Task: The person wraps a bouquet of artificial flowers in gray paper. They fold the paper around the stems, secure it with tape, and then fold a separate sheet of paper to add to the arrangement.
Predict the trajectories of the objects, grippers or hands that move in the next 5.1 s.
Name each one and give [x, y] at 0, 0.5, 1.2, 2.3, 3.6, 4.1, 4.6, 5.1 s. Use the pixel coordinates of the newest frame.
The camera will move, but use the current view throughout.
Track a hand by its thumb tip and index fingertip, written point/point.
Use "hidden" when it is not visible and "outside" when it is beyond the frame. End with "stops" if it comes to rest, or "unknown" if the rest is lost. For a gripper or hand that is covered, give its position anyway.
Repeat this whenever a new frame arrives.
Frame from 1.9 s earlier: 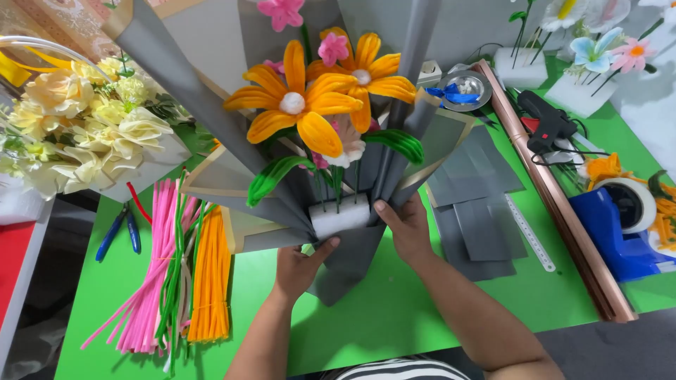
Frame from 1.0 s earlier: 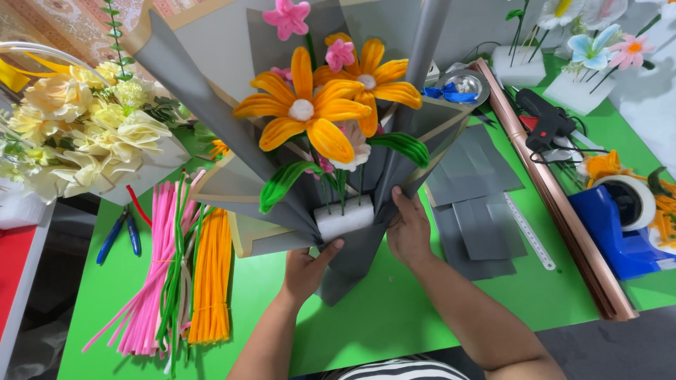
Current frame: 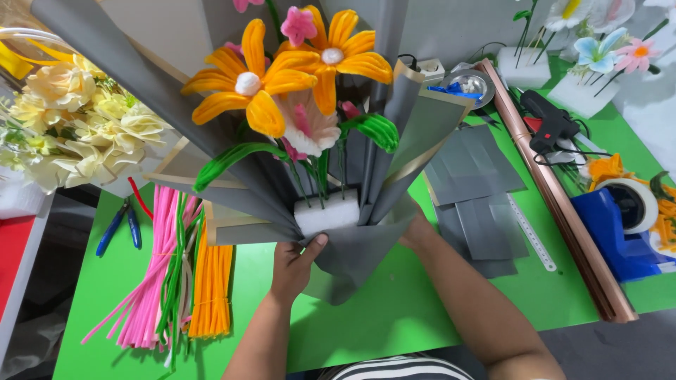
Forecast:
artificial flower bouquet in gray wrap: [306, 132] [237, 126] [232, 130] [310, 109] [375, 133] [385, 133] [411, 112] [407, 117]
gray wrapping paper sheet: [351, 256] [350, 240] [349, 221] [391, 244] [395, 277] [383, 279] [389, 260] [379, 262]
left hand: [321, 242]/[316, 227] [289, 228]/[281, 210] [295, 216]/[280, 203] [331, 212]/[320, 194] [380, 249]/[373, 242] [365, 246]/[365, 226] [356, 239]/[355, 232] [341, 239]/[336, 229]
right hand: [412, 182]/[395, 181] [393, 231]/[370, 189] [370, 288]/[377, 289] [440, 303]/[416, 276] [400, 252]/[409, 221] [391, 249]/[398, 221] [407, 224]/[415, 205] [402, 231]/[410, 212]

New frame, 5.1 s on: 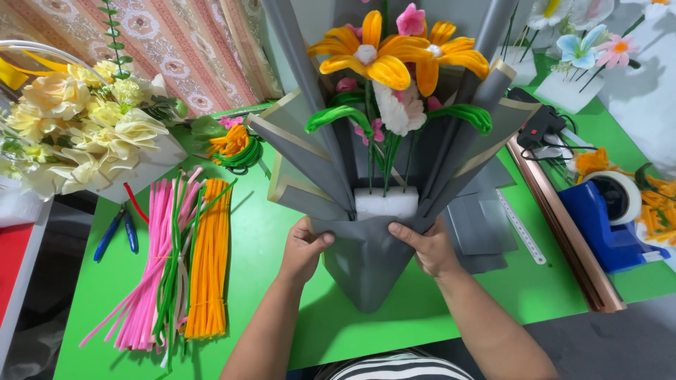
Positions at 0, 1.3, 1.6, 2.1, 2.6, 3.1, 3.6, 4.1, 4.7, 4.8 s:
artificial flower bouquet in gray wrap: [391, 116] [371, 126] [368, 126] [371, 124] [388, 116] [378, 116] [374, 119] [363, 130] [356, 126] [348, 130]
gray wrapping paper sheet: [368, 259] [369, 269] [366, 271] [367, 268] [374, 261] [376, 263] [371, 267] [367, 269] [373, 277] [372, 277]
left hand: [332, 237]/[326, 228] [327, 220]/[321, 221] [331, 222]/[327, 217] [336, 222]/[339, 217] [362, 253]/[348, 215] [347, 240]/[344, 220] [350, 236]/[350, 224] [355, 245]/[347, 235] [357, 245]/[341, 262] [367, 237]/[343, 257]
right hand: [389, 227]/[396, 208] [374, 235]/[379, 217] [372, 237]/[377, 218] [372, 236]/[376, 221] [385, 226]/[394, 209] [379, 229]/[389, 212] [373, 232]/[382, 211] [371, 241]/[375, 216] [373, 235]/[373, 226] [372, 238]/[371, 230]

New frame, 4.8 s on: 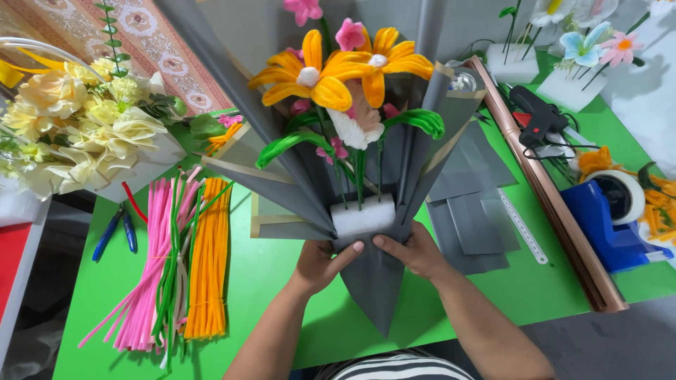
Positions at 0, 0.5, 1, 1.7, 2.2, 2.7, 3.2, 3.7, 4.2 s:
artificial flower bouquet in gray wrap: [349, 129] [334, 137] [349, 137] [338, 127] [333, 126] [351, 126] [353, 126] [363, 124] [334, 123]
left hand: [368, 238]/[343, 257] [370, 251]/[353, 229] [360, 255]/[346, 222] [346, 246]/[347, 244] [346, 252]/[346, 240] [353, 252]/[355, 243] [354, 252]/[358, 243] [352, 251]/[355, 237] [349, 245]/[347, 237]
right hand: [373, 238]/[372, 230] [376, 245]/[374, 238] [379, 250]/[374, 226] [389, 260]/[378, 208] [414, 231]/[383, 198] [440, 248]/[413, 223] [446, 262]/[421, 243] [433, 258]/[416, 247] [374, 220]/[363, 215]

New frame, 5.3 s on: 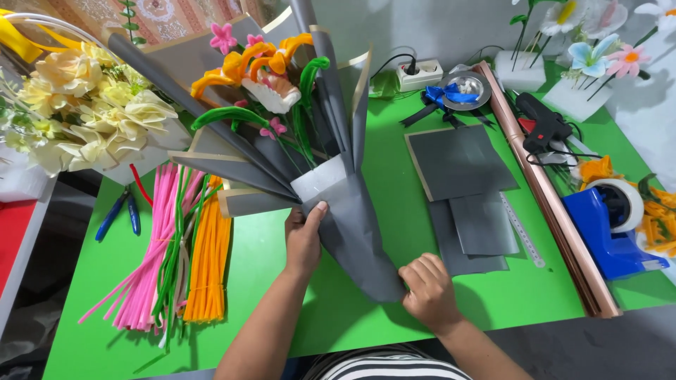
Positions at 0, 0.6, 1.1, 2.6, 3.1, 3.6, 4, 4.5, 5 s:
artificial flower bouquet in gray wrap: [285, 116] [311, 112] [355, 121] [387, 128] [377, 144] [372, 156] stops
gray wrapping paper sheet: [359, 241] [364, 254] [382, 272] [377, 267] [375, 274] stops
left hand: [322, 205]/[310, 224] [335, 213]/[331, 225] [367, 232]/[361, 230] [368, 230]/[350, 217] [364, 219]/[359, 208] [365, 221]/[362, 228] [360, 220]/[356, 226] [361, 218]/[358, 224] [370, 220]/[342, 216]
right hand: [416, 273]/[403, 277] [408, 346]/[387, 252] [373, 221]/[386, 211] [382, 210]/[391, 211] [376, 215]/[384, 210] [374, 215]/[383, 215] [375, 217]/[381, 218] [380, 215]/[394, 205] [380, 217]/[395, 201]

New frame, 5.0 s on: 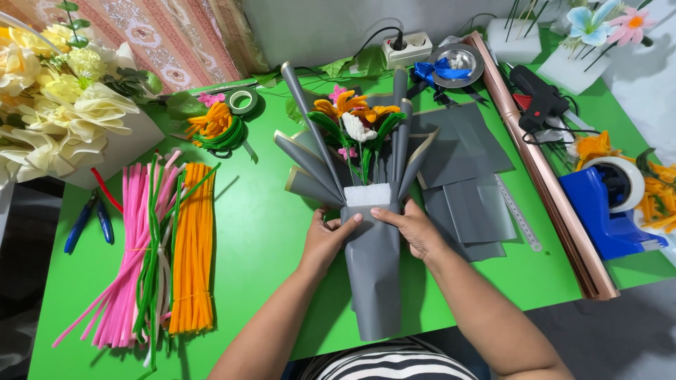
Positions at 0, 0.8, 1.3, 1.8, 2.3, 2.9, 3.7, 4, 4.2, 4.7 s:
artificial flower bouquet in gray wrap: [361, 148] [361, 152] [362, 150] [361, 131] [369, 124] [364, 125] [448, 83] [502, 60] [518, 58] [529, 68]
gray wrapping paper sheet: [374, 269] [375, 275] [374, 274] [376, 273] [374, 277] [372, 278] [393, 233] [412, 213] [415, 211] [414, 205]
left hand: [361, 215]/[331, 209] [359, 219]/[335, 214] [355, 229]/[347, 225] [364, 228]/[345, 215] [359, 235]/[343, 213] [363, 233]/[343, 210] [369, 244]/[368, 236] [374, 282]/[376, 218] [374, 265]/[381, 228] [356, 251]/[354, 221]
right hand: [372, 211]/[386, 191] [378, 214]/[385, 202] [375, 217]/[381, 202] [378, 225]/[390, 192] [377, 230]/[386, 197] [376, 229]/[384, 198] [411, 181]/[425, 167] [442, 160]/[461, 149] [448, 157]/[468, 147] [458, 155]/[478, 148]

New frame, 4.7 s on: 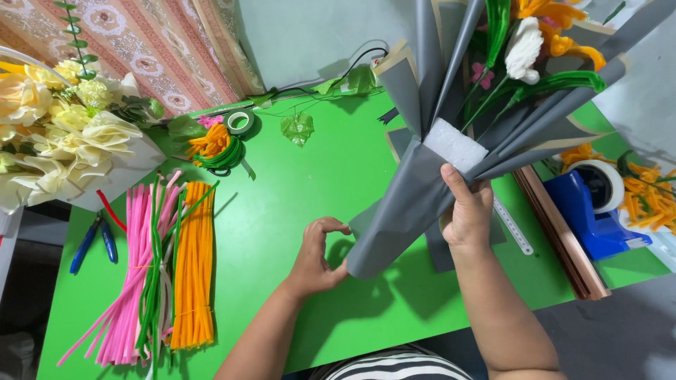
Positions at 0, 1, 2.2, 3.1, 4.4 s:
artificial flower bouquet in gray wrap: [496, 79] [392, 110] [343, 135] [332, 142] [326, 141]
gray wrapping paper sheet: [401, 211] [377, 265] [375, 282] [377, 283] [374, 278]
left hand: [349, 258]/[345, 229] [353, 238]/[341, 200] [355, 238]/[342, 221] [370, 230]/[345, 216] [363, 226]/[344, 216]
right hand: [438, 162]/[458, 154] [385, 209]/[400, 185] [366, 234]/[378, 208] [364, 234]/[376, 214] [359, 231]/[381, 197]

